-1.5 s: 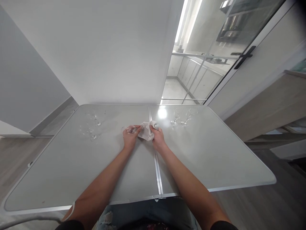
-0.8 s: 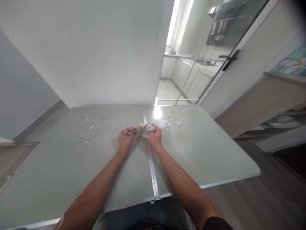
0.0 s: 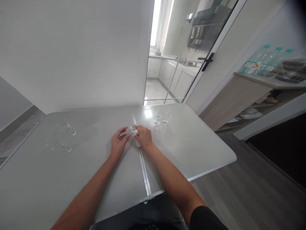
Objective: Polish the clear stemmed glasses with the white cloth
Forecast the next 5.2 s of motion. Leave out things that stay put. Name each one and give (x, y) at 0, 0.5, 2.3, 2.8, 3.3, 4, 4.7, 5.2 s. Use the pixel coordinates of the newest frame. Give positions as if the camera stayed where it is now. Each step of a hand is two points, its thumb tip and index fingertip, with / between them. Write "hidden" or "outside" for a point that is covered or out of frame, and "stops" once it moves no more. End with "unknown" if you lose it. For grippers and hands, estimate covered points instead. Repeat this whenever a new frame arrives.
white cloth: (136, 135) (146, 132) (183, 128) (56, 160) (105, 140) (142, 131) (137, 132) (126, 143)
clear stemmed glass: (130, 131) (148, 119) (179, 117) stops
clear stemmed glass: (60, 145) (60, 145) (60, 145) (54, 148) (98, 129) (122, 132) (127, 134) (124, 139)
left hand: (130, 134)/(127, 129) (128, 133)/(128, 133) (127, 133)/(129, 135) (121, 132)/(125, 135) unknown
right hand: (136, 131)/(135, 130) (148, 127)/(146, 128) (182, 127)/(182, 123) (63, 157)/(43, 146) (102, 131)/(105, 132) (151, 123)/(144, 124) (140, 135)/(139, 125) (130, 150)/(124, 135)

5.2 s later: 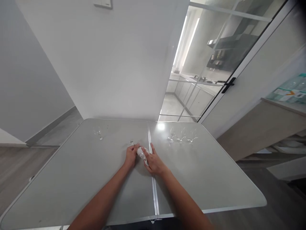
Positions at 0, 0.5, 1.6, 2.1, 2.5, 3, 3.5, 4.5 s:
white cloth: (142, 155) (148, 151) (144, 156) (150, 152) (147, 156) (166, 147) (143, 147) (162, 135)
clear stemmed glass: (140, 150) (144, 151) (141, 152) (146, 149) (144, 152) (140, 146) (140, 147) (153, 144)
left hand: (139, 144)/(141, 149) (138, 147)/(143, 147) (137, 144)/(138, 149) (140, 145)/(143, 146) (141, 147)/(142, 149) (136, 144)/(137, 145) (139, 145)/(140, 146) (150, 153)/(150, 158)
right hand: (144, 162)/(142, 147) (154, 149)/(151, 143) (147, 163)/(148, 163) (152, 157)/(153, 158) (152, 159)/(153, 158) (167, 151)/(169, 145) (145, 155)/(145, 151) (165, 137)/(164, 136)

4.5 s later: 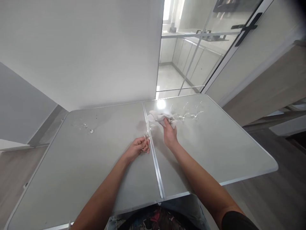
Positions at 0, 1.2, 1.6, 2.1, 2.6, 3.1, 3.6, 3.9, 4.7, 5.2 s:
white cloth: (160, 118) (151, 126) (145, 132) (157, 127) (150, 134) (142, 141) (144, 140) (141, 143) (143, 141) (144, 143)
clear stemmed glass: (151, 128) (149, 132) (148, 129) (153, 133) (147, 131) (134, 131) (141, 132) (139, 131) (136, 131) (138, 134)
left hand: (148, 141)/(149, 145) (148, 141)/(148, 144) (146, 143)/(146, 145) (149, 145)/(150, 146) (148, 141)/(144, 131) (133, 135)/(135, 127) (134, 135)/(137, 126) (131, 133)/(138, 125) (132, 136)/(137, 127) (137, 140)/(138, 128)
right hand: (164, 120)/(162, 118) (158, 125)/(156, 124) (144, 143)/(142, 137) (155, 125)/(153, 127) unknown

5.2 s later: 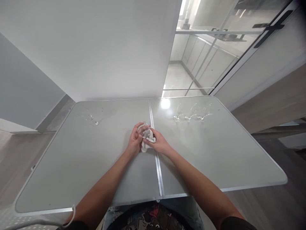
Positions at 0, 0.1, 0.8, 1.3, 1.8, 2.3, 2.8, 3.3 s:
white cloth: (148, 139) (149, 145) (151, 142) (152, 142) (150, 136) (152, 131) stops
clear stemmed glass: (143, 130) (143, 129) (143, 130) (143, 130) (140, 131) (135, 131) (133, 133) (133, 134)
left hand: (141, 135)/(143, 124) (139, 134)/(144, 125) (141, 133)/(144, 125) (141, 133)/(144, 125) (145, 135)/(142, 126) (146, 133)/(135, 126) (143, 132)/(134, 129) (144, 132)/(135, 130)
right hand: (145, 140)/(145, 135) (146, 142)/(144, 138) (147, 139)/(147, 139) (148, 137)/(149, 138) (152, 130)/(152, 134) (153, 127)/(151, 128) (153, 128)/(153, 128) (151, 130)/(150, 130)

